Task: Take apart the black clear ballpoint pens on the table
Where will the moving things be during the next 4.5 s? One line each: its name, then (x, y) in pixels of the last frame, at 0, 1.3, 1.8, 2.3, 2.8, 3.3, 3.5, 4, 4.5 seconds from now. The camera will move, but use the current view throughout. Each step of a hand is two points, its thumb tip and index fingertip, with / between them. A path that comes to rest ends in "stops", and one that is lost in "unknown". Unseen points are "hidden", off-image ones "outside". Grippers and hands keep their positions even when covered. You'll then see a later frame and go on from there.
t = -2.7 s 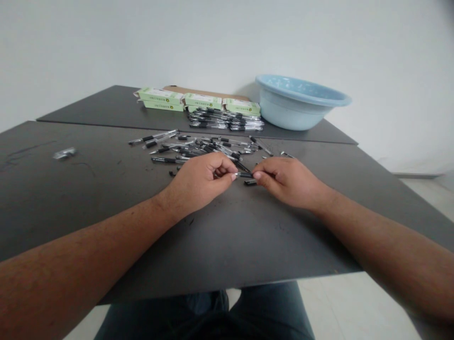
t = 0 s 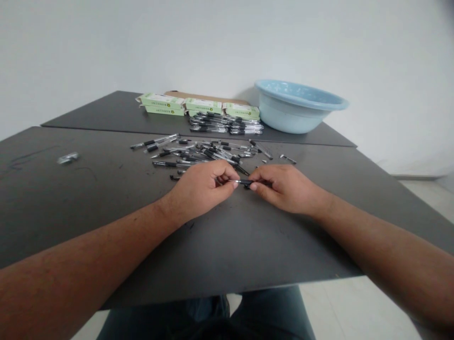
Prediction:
clear pen with black grip: (253, 182) (246, 179) (247, 179) (262, 158) (244, 147) (254, 138) (259, 134) (263, 135) (264, 139)
left hand: (233, 183)/(237, 181) (231, 180)/(233, 181) (231, 180)/(232, 181) (226, 171)/(228, 161) (225, 171)/(228, 162) (227, 172)/(229, 165) (227, 173)/(229, 167) stops
right hand: (253, 187)/(250, 185) (256, 183)/(253, 184) (256, 184)/(252, 183) (264, 166)/(259, 163) (244, 156)/(243, 155) unknown

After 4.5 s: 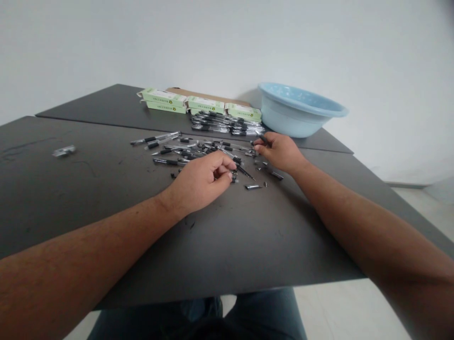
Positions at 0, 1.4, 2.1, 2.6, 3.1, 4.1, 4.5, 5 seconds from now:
clear pen with black grip: (266, 142) (258, 169) (251, 170) (251, 171) stops
clear and black pen cap: (256, 143) (241, 176) (232, 163) (237, 167) (238, 169) stops
left hand: (230, 176)/(233, 170) (239, 181)/(239, 178) (228, 159)/(228, 158) (234, 168)/(233, 164) (235, 169)/(234, 167) (234, 169)/(233, 166) (234, 170)/(233, 170) (234, 171)/(231, 171)
right hand: (257, 150)/(256, 149) (242, 180)/(242, 170) (255, 171)/(249, 173) (254, 175)/(247, 174) stops

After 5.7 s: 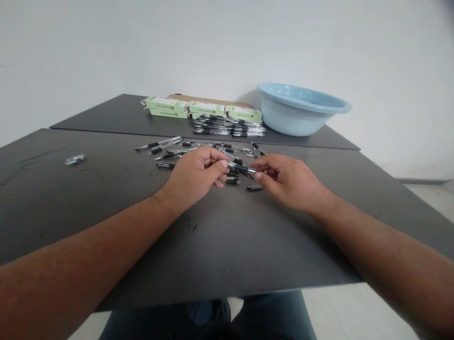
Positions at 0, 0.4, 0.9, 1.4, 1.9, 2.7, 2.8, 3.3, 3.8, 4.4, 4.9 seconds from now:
clear pen with black grip: (245, 169) (243, 164) (237, 163) (250, 123) hidden hidden hidden hidden hidden hidden hidden
clear and black pen cap: (231, 164) (229, 161) (220, 157) (240, 123) hidden hidden hidden hidden hidden hidden hidden
clear pen barrel with black grip: (260, 150) (260, 150) (260, 150) (260, 150) (260, 150) (260, 150) (260, 150) (260, 150) (264, 151) (280, 124) (259, 159)
left hand: (229, 164)/(228, 163) (227, 161)/(226, 159) (228, 163)/(225, 153) (227, 168)/(228, 159) stops
right hand: (259, 176)/(251, 168) (263, 169)/(256, 168) (260, 171)/(254, 171) (260, 127)/(256, 126) unknown

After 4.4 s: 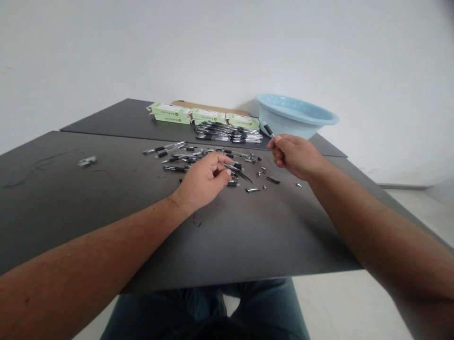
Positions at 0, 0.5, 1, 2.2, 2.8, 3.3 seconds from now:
clear pen barrel with black grip: (274, 138) (257, 165) (252, 170) (264, 168) (261, 174) (261, 175)
thin black ink refill: hidden hidden hidden (245, 164) (247, 163) (260, 165)
left hand: (229, 172)/(231, 164) (230, 173)/(230, 165) (229, 174)/(231, 166) (230, 175)/(231, 166) (238, 184)/(239, 179) (244, 195)/(240, 187)
right hand: (272, 139)/(271, 147) (254, 173)/(251, 171) (249, 178)/(250, 177) (258, 175)/(260, 177) (249, 182)/(253, 185) (247, 184)/(246, 182)

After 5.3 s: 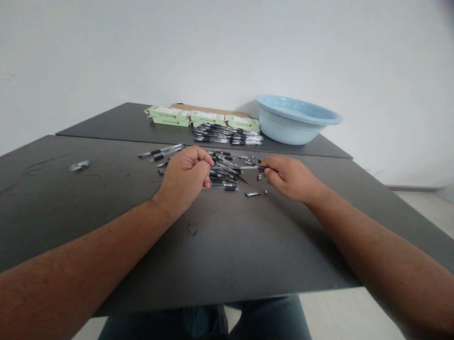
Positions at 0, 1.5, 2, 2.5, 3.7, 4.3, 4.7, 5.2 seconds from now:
clear pen barrel with black grip: (260, 166) (260, 167) (260, 168) (259, 168) (251, 183) (252, 183) (251, 184) (248, 183)
left hand: (205, 171)/(210, 166) (205, 170)/(210, 166) (205, 170)/(211, 166) (205, 171)/(211, 167) (233, 188)/(235, 179) (230, 185)/(231, 187) stops
right hand: (267, 172)/(260, 173) (266, 172)/(259, 173) (265, 173)/(259, 173) (265, 173)/(259, 173) (252, 188)/(247, 182) (250, 188)/(245, 182) (253, 188)/(249, 182) (253, 184)/(250, 185)

